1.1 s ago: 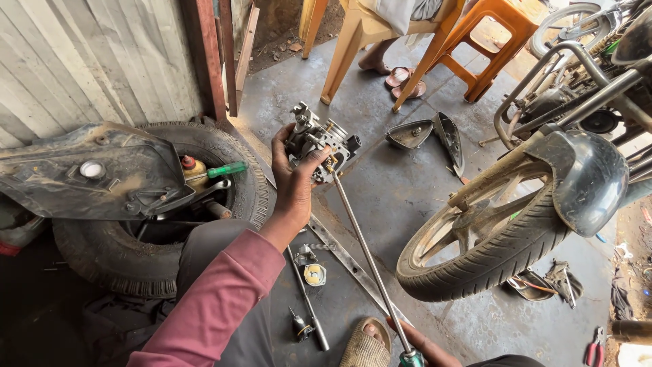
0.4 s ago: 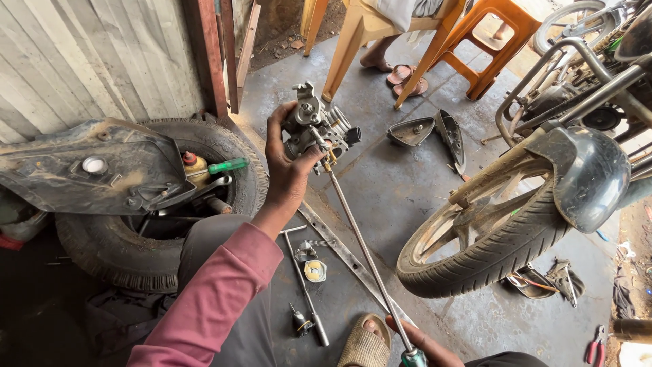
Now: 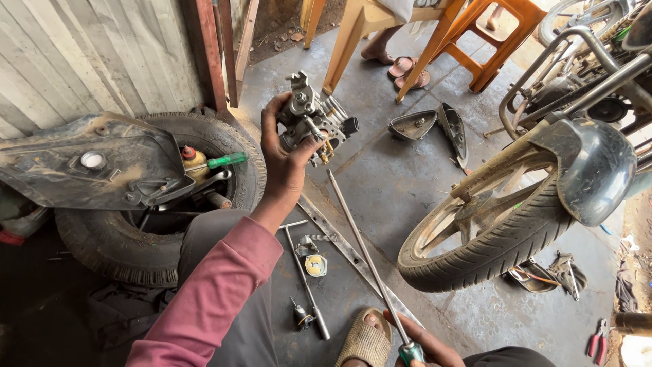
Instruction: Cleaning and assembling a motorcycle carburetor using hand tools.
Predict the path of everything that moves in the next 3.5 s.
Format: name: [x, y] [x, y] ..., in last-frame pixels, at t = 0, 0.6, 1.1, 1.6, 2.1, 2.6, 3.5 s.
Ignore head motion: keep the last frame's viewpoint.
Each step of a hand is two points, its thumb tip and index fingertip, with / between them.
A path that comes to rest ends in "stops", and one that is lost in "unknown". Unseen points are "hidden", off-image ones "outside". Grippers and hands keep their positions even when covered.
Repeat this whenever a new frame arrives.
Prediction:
metal carburetor: [315, 119] [317, 121] [314, 116] [312, 117] [313, 118] [315, 116] [330, 132]
left hand: [320, 139]/[291, 94] [323, 141]/[294, 96] [320, 138]/[291, 94] [319, 136]/[290, 93] [322, 136]/[291, 94] [322, 139]/[290, 93] [342, 153]/[313, 108]
right hand: [409, 348]/[396, 314] [417, 354]/[401, 318] [417, 359]/[400, 320] [419, 357]/[402, 318] [418, 357]/[401, 318] [426, 363]/[401, 321] [406, 347]/[391, 318]

